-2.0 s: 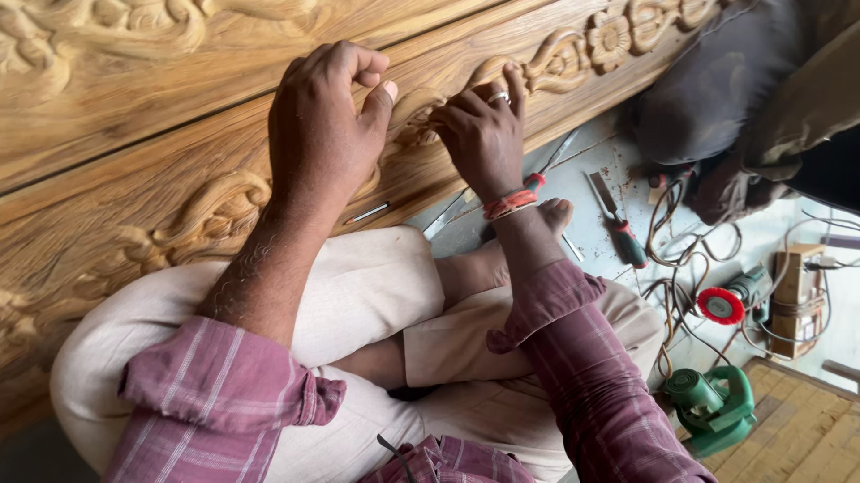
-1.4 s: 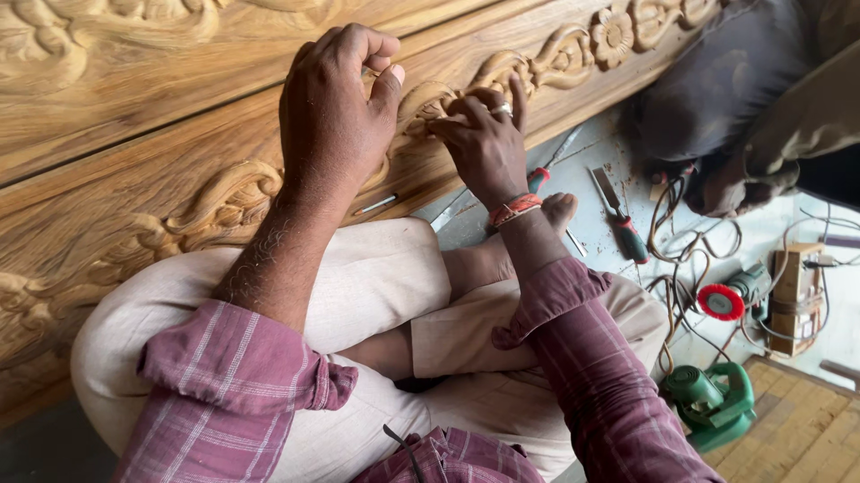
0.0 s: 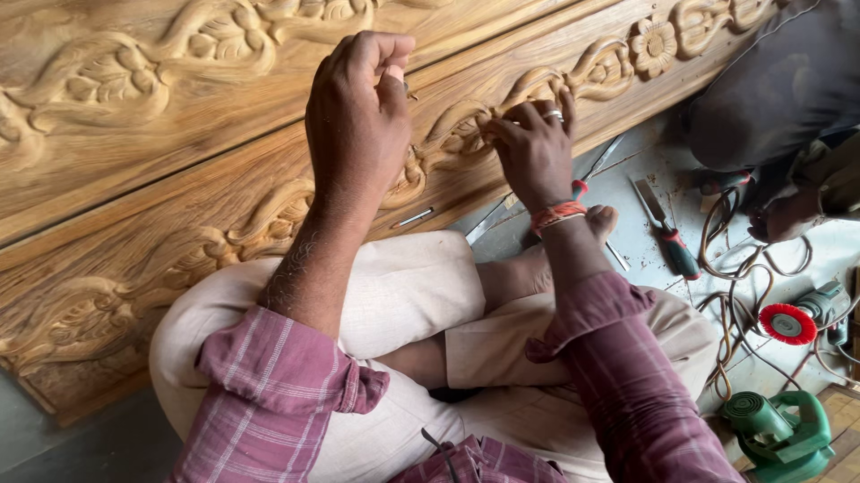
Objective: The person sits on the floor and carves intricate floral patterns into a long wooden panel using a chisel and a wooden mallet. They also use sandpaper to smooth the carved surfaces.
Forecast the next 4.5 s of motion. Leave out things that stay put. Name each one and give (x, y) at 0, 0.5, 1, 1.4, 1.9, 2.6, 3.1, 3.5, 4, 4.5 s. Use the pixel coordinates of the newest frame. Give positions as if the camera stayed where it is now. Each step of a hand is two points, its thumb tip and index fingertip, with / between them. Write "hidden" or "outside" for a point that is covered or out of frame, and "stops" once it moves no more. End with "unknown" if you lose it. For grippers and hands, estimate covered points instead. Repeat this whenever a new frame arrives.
left hand: (395, 64)/(401, 48) (365, 42)/(359, 43) (363, 28)/(363, 44) (367, 34)/(360, 85) unknown
right hand: (487, 133)/(484, 126) (397, 215)/(380, 203) (406, 210)/(393, 198) (401, 187)/(390, 173) (394, 185)/(383, 163) (395, 184)/(391, 169) (405, 202)/(388, 190) (431, 187)/(412, 180) (533, 202)/(529, 187) (406, 192)/(393, 178)

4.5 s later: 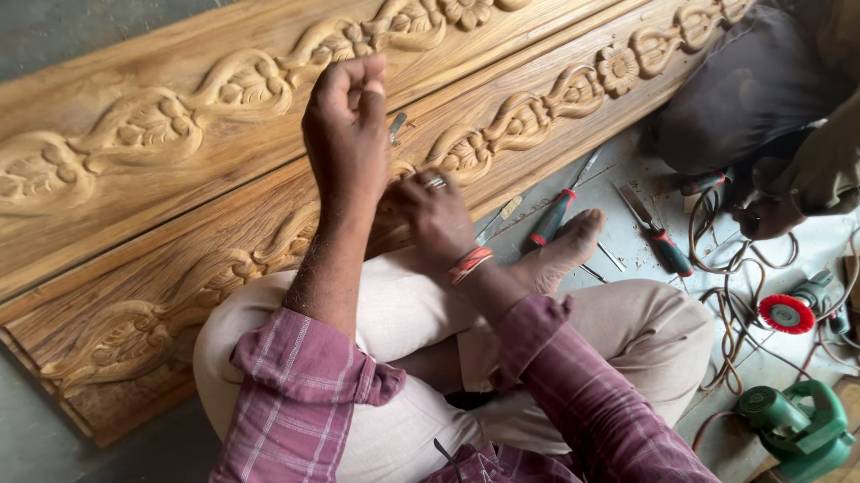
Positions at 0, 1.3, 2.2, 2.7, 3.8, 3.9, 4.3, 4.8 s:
left hand: (373, 81)/(380, 71) (377, 82)/(392, 65) (387, 88)/(403, 77) (383, 87)/(404, 74) (386, 82)/(399, 82) (387, 77)/(398, 85) (383, 75)/(381, 98) (377, 79)/(378, 102)
right hand: (404, 203)/(392, 192) (416, 206)/(398, 204) (408, 197)/(395, 178) (403, 201)/(384, 186) (437, 204)/(424, 198) (443, 196)/(433, 193) (415, 232)/(403, 222) (396, 243)/(380, 220)

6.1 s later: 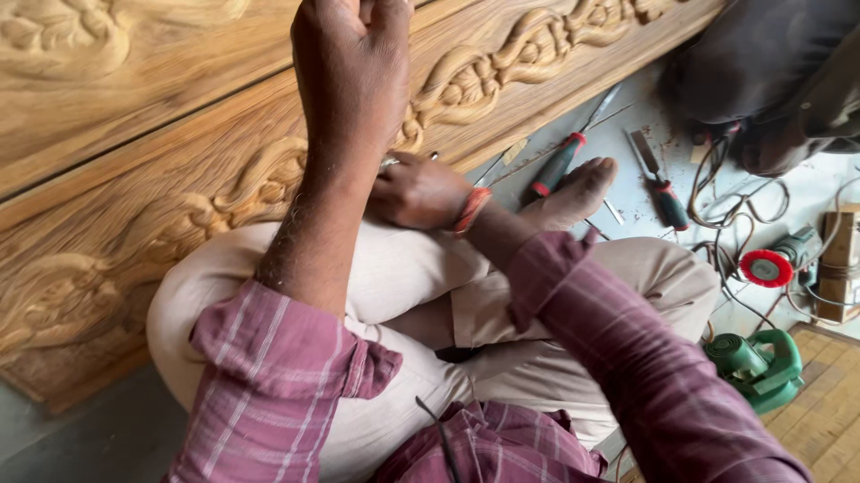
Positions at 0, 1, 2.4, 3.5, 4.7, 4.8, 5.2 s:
small red and tan sandpaper piece: hidden (572, 155) (431, 130) (429, 135) (354, 91) (348, 85) (354, 78)
left hand: outside/(385, 21) (495, 151)/(505, 110) (437, 168)/(430, 156) (437, 170)/(427, 164) (359, 83)/(324, 66) (357, 82)/(318, 57) (355, 90)/(326, 74)
right hand: (385, 210)/(366, 190) (569, 155)/(560, 147) (657, 161)/(636, 149) (655, 150)/(633, 141) (506, 196)/(499, 191) stops

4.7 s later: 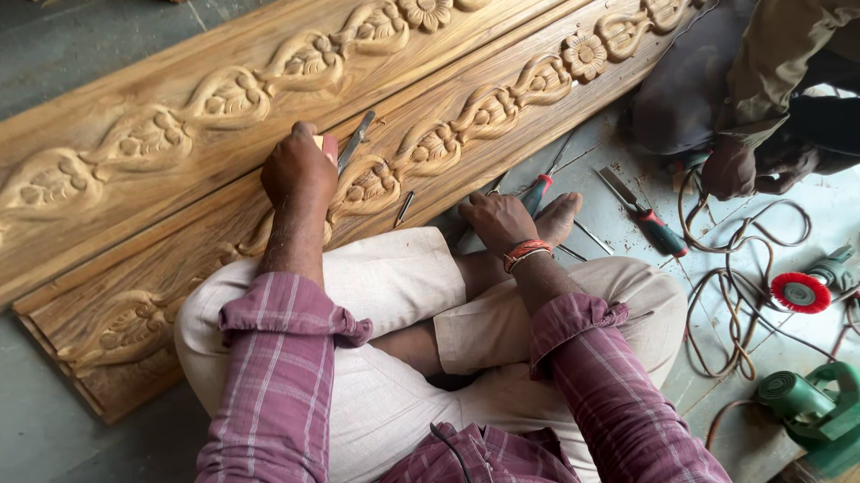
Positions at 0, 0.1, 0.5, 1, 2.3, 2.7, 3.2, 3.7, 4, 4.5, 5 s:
flat steel chisel with tan wrap: (492, 188) (492, 188) (492, 188) (492, 188) (492, 188) (495, 194) (498, 202) (539, 177) (527, 172) (523, 175) (525, 168)
left hand: (331, 141)/(308, 135) (330, 141)/(303, 130) (332, 148)/(311, 141) (336, 151)/(328, 141) (356, 148)/(349, 143) (361, 148)/(353, 142) (363, 143)/(356, 138) (371, 147)/(365, 139) (377, 152)/(370, 142) (381, 153)/(373, 143) (382, 157)/(374, 147)
right hand: (474, 217)/(469, 216) (476, 218)/(472, 218) (473, 217)/(473, 218) (502, 198)/(500, 191) (470, 213)/(469, 212) (472, 212)/(471, 214) (500, 205)/(506, 198) (549, 190)/(546, 177) (537, 188)/(533, 169) (536, 190)/(528, 173) (541, 181)/(529, 166)

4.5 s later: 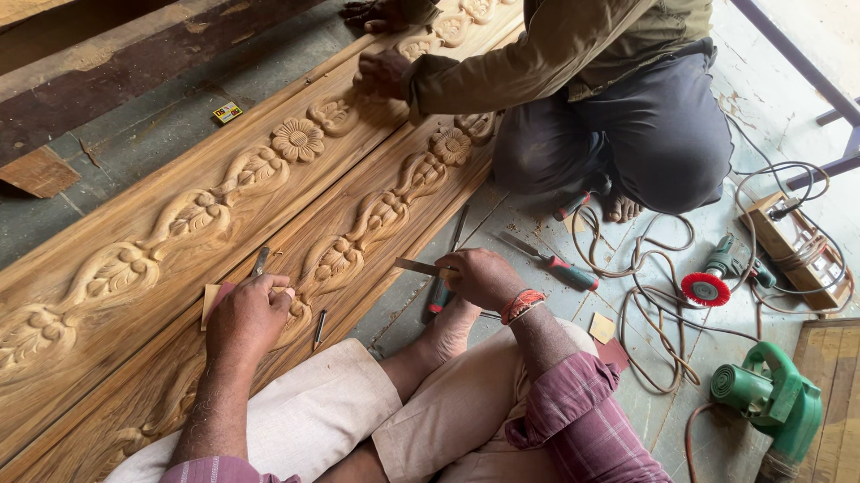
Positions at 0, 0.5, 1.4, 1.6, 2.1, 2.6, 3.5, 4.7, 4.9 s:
flat steel chisel with tan wrap: (433, 270) (430, 261) (383, 252) (374, 239) (358, 212) (353, 209) (372, 214) (377, 215) (364, 214)
left hand: (291, 295)/(282, 285) (293, 297)/(285, 288) (320, 300)/(313, 283) (410, 319)/(396, 278) (431, 288)/(415, 256) (448, 281)/(431, 261) (462, 270)/(452, 257) (288, 276)/(289, 271) (296, 275)/(295, 268)
right hand: (448, 280)/(437, 266) (450, 271)/(435, 260) (414, 261)/(413, 250) (418, 240)/(423, 238) (407, 242)/(412, 238) (413, 239)/(418, 240) (448, 223)/(450, 220) (440, 214)/(437, 203) (430, 218)/(425, 207)

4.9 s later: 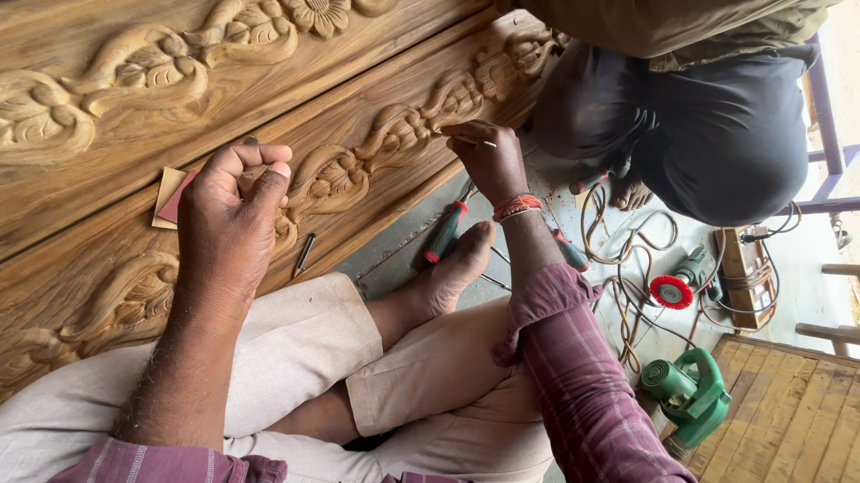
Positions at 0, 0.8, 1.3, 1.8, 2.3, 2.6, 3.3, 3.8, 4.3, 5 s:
flat steel chisel with tan wrap: (470, 138) (465, 152) (394, 181) (377, 190) (428, 159) (429, 155) (446, 159) (379, 190) (401, 195) (385, 215)
right hand: (450, 144)/(447, 129) (446, 154)/(448, 152) (387, 181)/(390, 178) (373, 190)/(373, 185) (392, 173)/(393, 177) (385, 174)/(388, 177) (407, 171)/(413, 168) (388, 177)/(391, 175) (376, 197)/(376, 193) (382, 212)/(370, 201)

